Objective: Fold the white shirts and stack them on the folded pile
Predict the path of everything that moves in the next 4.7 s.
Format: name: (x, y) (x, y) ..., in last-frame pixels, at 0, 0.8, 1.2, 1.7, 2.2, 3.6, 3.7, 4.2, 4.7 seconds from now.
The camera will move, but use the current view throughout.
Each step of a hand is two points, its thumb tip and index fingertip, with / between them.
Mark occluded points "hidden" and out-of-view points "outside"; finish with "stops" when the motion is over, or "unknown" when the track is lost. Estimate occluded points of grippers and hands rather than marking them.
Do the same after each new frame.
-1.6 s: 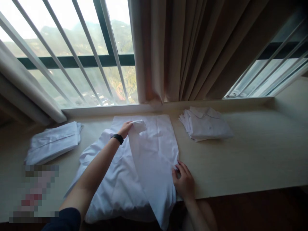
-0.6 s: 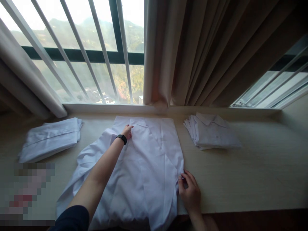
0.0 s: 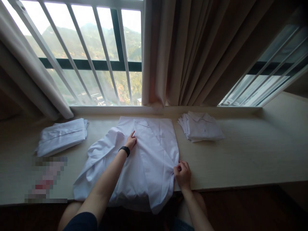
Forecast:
left hand: (138, 140)/(136, 132) (141, 146)/(140, 139) (157, 199)/(159, 195) (158, 210)/(161, 201) (157, 215)/(157, 218) (137, 174)/(140, 164) stops
right hand: (177, 167)/(177, 169) (176, 165)/(176, 167) (176, 166)/(176, 168) (176, 166)/(174, 167) (180, 164)/(178, 166) (148, 134)/(150, 133) (147, 134)/(148, 132) (143, 132)/(144, 132) (143, 127)/(143, 124)

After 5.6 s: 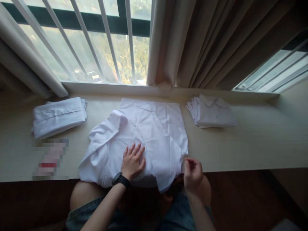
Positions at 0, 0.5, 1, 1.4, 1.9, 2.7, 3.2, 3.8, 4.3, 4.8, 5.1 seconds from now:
white long-sleeved shirt: (140, 144) (141, 149) (140, 152) (136, 149) (131, 149) (130, 145) stops
left hand: (144, 158)/(145, 147) (145, 160)/(146, 149) (157, 155)/(153, 145) (152, 147)/(149, 138) (159, 154)/(160, 143) (165, 168)/(166, 156) (164, 168)/(163, 156) (163, 167)/(162, 156) (164, 168)/(162, 156) (165, 169)/(165, 154) (165, 170)/(166, 156)
right hand: (185, 160)/(186, 158) (158, 189)/(160, 183) (164, 199)/(165, 192) (160, 192)/(161, 186) (178, 160)/(179, 151) (178, 129)/(176, 127) (173, 137)/(173, 136) (157, 123)/(158, 122) (154, 119)/(156, 119) (166, 121)/(165, 120) (167, 151)/(166, 143)

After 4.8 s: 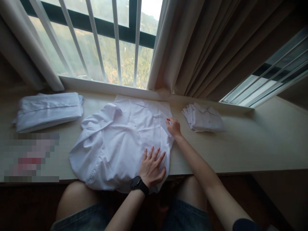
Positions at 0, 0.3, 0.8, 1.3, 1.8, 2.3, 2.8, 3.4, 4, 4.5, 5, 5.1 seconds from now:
white long-sleeved shirt: (127, 144) (127, 143) (129, 144) (131, 144) (132, 145) (132, 148) (133, 152) (133, 160) (137, 157) (136, 154) (133, 156) (133, 154)
left hand: (166, 168)/(166, 153) (166, 169)/(166, 155) (168, 173)/(168, 158) (181, 218)/(185, 203) (145, 189)/(144, 186) (119, 195)/(123, 192) (121, 203)/(119, 203) (126, 207)/(124, 195) (93, 179)/(78, 183) (80, 174)/(81, 173) (88, 172)/(91, 168) (89, 172)/(92, 168)
right hand: (166, 121)/(164, 121) (167, 151)/(166, 143) (163, 146)/(163, 137) (161, 148)/(160, 139) (157, 154)/(156, 145) (157, 155)/(156, 145) (164, 197)/(166, 184) (153, 227)/(151, 201) (166, 201)/(170, 191) (141, 193)/(143, 182) (105, 124)/(107, 116) (104, 120)/(106, 115)

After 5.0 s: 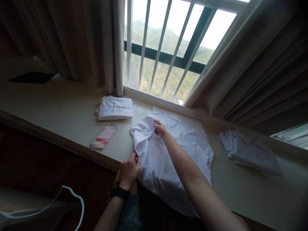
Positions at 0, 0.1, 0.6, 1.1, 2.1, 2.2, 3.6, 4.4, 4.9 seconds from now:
white long-sleeved shirt: (172, 160) (171, 159) (169, 157) (187, 164) (181, 157) (180, 157) (175, 156) stops
left hand: (137, 159)/(138, 157) (138, 160)/(139, 157) (129, 156)/(126, 153) (148, 176)/(146, 168) (159, 155)/(156, 146) (161, 150)/(157, 139) (154, 144)/(150, 140) stops
right hand: (152, 125)/(153, 120) (151, 122)/(151, 118) (176, 91)/(176, 83) (236, 81)/(249, 59) (218, 113)/(216, 103) (217, 112)/(215, 102) (202, 131)/(203, 129) (199, 127)/(199, 123) (193, 128)/(195, 124)

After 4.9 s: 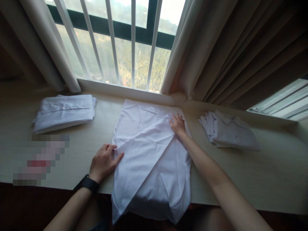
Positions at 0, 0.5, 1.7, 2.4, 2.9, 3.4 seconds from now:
left hand: (122, 153)/(117, 148) (120, 152)/(116, 152) (119, 152)/(115, 151) (121, 161)/(119, 149) (139, 194)/(143, 177) (152, 184)/(154, 168)
right hand: (171, 120)/(173, 115) (171, 120)/(170, 116) (160, 119)/(161, 115) (150, 180)/(150, 165) (167, 184)/(166, 168) (179, 171)/(181, 158)

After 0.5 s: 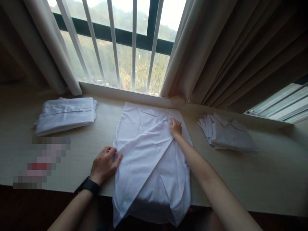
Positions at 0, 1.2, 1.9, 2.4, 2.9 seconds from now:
left hand: (121, 154)/(117, 154) (120, 154)/(116, 153) (122, 163)/(121, 152) (140, 196)/(144, 179) (152, 186)/(155, 170)
right hand: (171, 122)/(170, 118) (160, 122)/(161, 117) (151, 182)/(151, 167) (168, 186)/(167, 170) (179, 173)/(181, 160)

